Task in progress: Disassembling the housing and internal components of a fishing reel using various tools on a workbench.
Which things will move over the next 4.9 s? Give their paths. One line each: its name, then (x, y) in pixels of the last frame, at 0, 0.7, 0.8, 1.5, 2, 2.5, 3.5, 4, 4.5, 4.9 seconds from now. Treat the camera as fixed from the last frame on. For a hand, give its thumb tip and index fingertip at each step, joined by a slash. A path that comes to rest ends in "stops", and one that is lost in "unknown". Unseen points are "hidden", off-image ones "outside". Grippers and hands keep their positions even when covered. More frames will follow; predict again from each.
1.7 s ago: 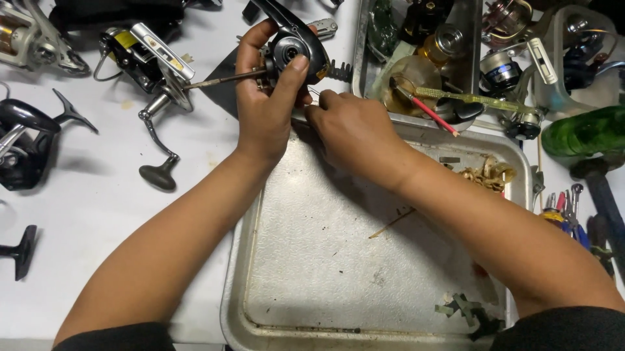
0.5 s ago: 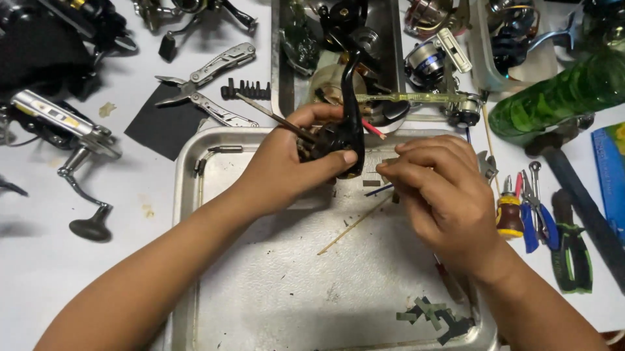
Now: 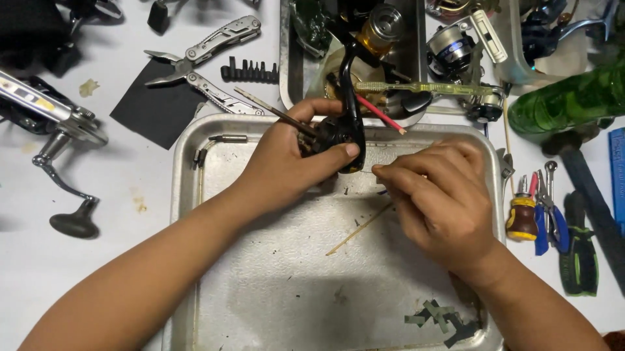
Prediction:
black fishing reel body with shaft: (339, 135) (340, 137) (339, 137) (341, 148) (342, 152) (327, 127) (181, 55) (191, 70) (265, 67) (280, 106)
small black and gold reel cap: (353, 167) (357, 172) (356, 171) hidden hidden (345, 203) (345, 203) (345, 203) (363, 183) (379, 167)
left hand: (357, 151)/(348, 116) (358, 154)/(350, 118) (358, 156)/(350, 118) (359, 171)/(356, 129) (356, 175)/(358, 134) (344, 146)/(338, 104) (185, 69)/(158, 14) (198, 86)/(174, 34) (272, 82)/(258, 33) (287, 135)/(280, 79)
right hand: (387, 173)/(380, 168) (383, 171)/(374, 168) (382, 171)/(374, 169) (384, 174)/(371, 179) (369, 173)/(368, 180) (394, 157)/(392, 168) (276, 144)/(260, 139) (287, 140)/(267, 132) (341, 213)/(337, 203) (385, 163)/(371, 152)

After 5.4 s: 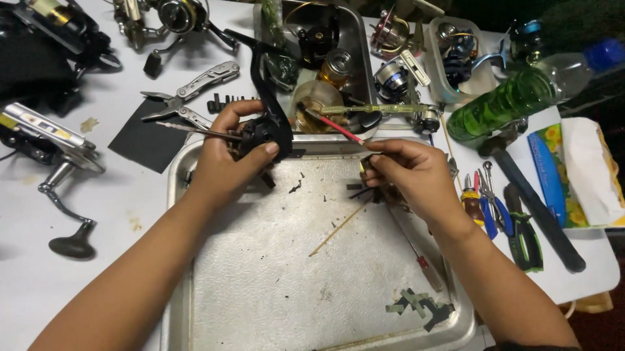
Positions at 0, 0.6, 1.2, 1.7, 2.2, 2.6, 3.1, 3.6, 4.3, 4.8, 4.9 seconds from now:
black fishing reel body with shaft: (268, 134) (262, 132) (245, 235) (249, 238) (252, 240) (253, 245) stops
small black and gold reel cap: (366, 168) (360, 177) (370, 176) (367, 174) (364, 171) (359, 169) (359, 131) (310, 87) (299, 79) (303, 88) (301, 86)
red-handled small brush: (335, 126) (335, 126) (335, 126) (335, 126) (335, 126) (335, 126) (335, 126) (335, 126) (334, 115) (346, 101) (343, 103)
left hand: (277, 152)/(265, 107) (279, 148)/(265, 106) (260, 269)/(263, 230) (254, 265)/(236, 220) (254, 257)/(226, 236) (318, 209)/(318, 171) (367, 143)/(381, 117) (326, 100)/(315, 86) (310, 84)/(306, 61) (309, 97)/(309, 73) (309, 93)/(309, 69)
right hand: (374, 161)/(369, 147) (373, 172)/(362, 159) (386, 174)/(372, 168) (378, 171)/(368, 162) (377, 168)/(368, 154) (373, 167)/(362, 153) (377, 131)/(366, 118) (379, 110)/(371, 102) (349, 122)/(342, 105) (337, 105)/(337, 97) (331, 110)/(329, 105)

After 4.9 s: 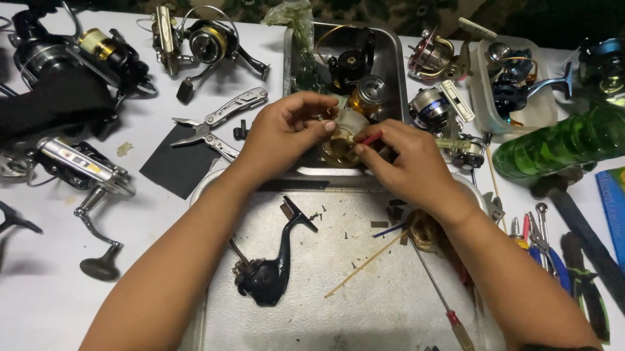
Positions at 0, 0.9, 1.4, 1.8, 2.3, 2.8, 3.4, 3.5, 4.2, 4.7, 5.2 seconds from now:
small black and gold reel cap: (327, 114) (328, 116) (338, 125) (339, 126) (341, 126) (340, 132) stops
red-handled small brush: (370, 138) (407, 134) (390, 139) (395, 140) (389, 140) (385, 141) (391, 137) (390, 139) (397, 145) (397, 143) (390, 143)
left hand: (334, 128)/(336, 101) (328, 127)/(332, 102) (333, 134)/(340, 110) (333, 137)/(341, 113) (334, 134)/(342, 112) (335, 138)/(345, 119) (336, 142)/(346, 125) (335, 141)/(345, 124) (336, 140)/(344, 122) stops
right hand: (356, 146)/(354, 140) (388, 134)/(391, 125) (371, 140)/(377, 136) (377, 136)/(379, 134) (372, 136)/(373, 136) (365, 140)/(367, 137) (376, 137)/(376, 131) (372, 140)/(371, 134) (375, 143)/(378, 137) (377, 144)/(380, 137) (374, 143)/(373, 137)

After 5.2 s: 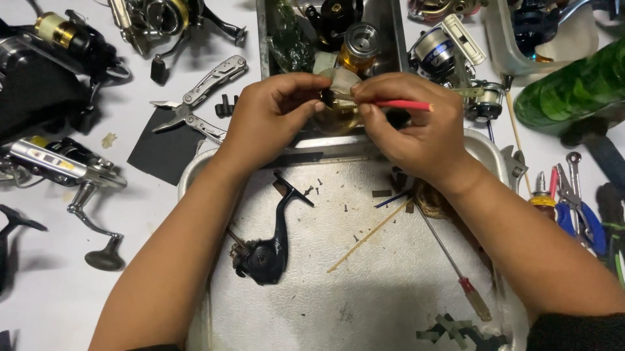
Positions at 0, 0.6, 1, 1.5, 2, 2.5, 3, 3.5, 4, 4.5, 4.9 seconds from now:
red-handled small brush: (381, 102) (374, 99) (382, 95) (382, 98) (385, 96) (385, 87) (388, 86) (389, 85) (380, 96) (374, 111) (372, 113)
right hand: (361, 104)/(360, 97) (356, 104)/(350, 98) (364, 99)/(355, 92) (364, 100)/(358, 96) (362, 102)/(362, 88) (368, 89)/(364, 83) (368, 89)/(365, 87) (369, 87)/(370, 82) (364, 97)/(364, 94) (352, 111)/(351, 102) (350, 113)/(351, 105)

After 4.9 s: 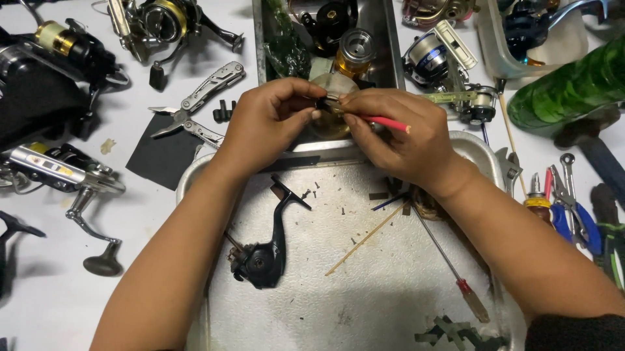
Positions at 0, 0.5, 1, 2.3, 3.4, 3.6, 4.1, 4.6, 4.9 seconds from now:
red-handled small brush: (367, 117) (368, 111) (372, 112) (375, 102) (409, 98) (397, 106) (378, 115) stops
left hand: (319, 115)/(323, 94) (320, 114)/(324, 97) (322, 115)/(325, 95) (321, 115)/(327, 93) (313, 104)/(314, 84) (313, 105)/(315, 86) (317, 111)/(319, 87) (320, 112)/(323, 91) (323, 116)/(323, 95)
right hand: (346, 117)/(346, 109) (351, 112)/(353, 102) (352, 113)/(354, 104) (358, 104)/(357, 97) (391, 97)/(385, 88) (381, 107)/(377, 97) (361, 120)/(355, 109) stops

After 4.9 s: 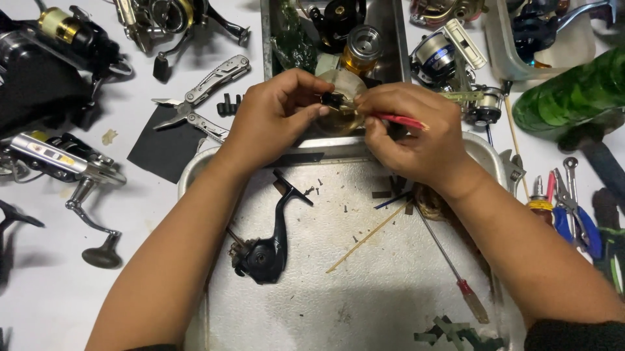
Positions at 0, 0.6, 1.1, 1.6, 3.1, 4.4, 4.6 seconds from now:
small black and gold reel cap: (332, 99) (332, 101) (329, 95) (327, 94) (324, 88) (329, 92) (330, 91)
red-handled small brush: (381, 115) (378, 113) (406, 79) (403, 112) (394, 134) stops
stained brown rag: (430, 202) (430, 202) (430, 202) (430, 202) (440, 202) (474, 205) (432, 190)
left hand: (328, 113)/(329, 92) (325, 109)/(333, 90) (327, 103)/(329, 80) (324, 102)/(326, 78) (323, 95)/(326, 74) (329, 103)/(332, 76) (330, 106)/(332, 76)
right hand: (368, 119)/(362, 110) (361, 111)/(357, 112) (385, 72)/(385, 73) (413, 105)/(413, 96) (439, 188)/(440, 181) (484, 145)/(459, 144) (452, 142)/(419, 128)

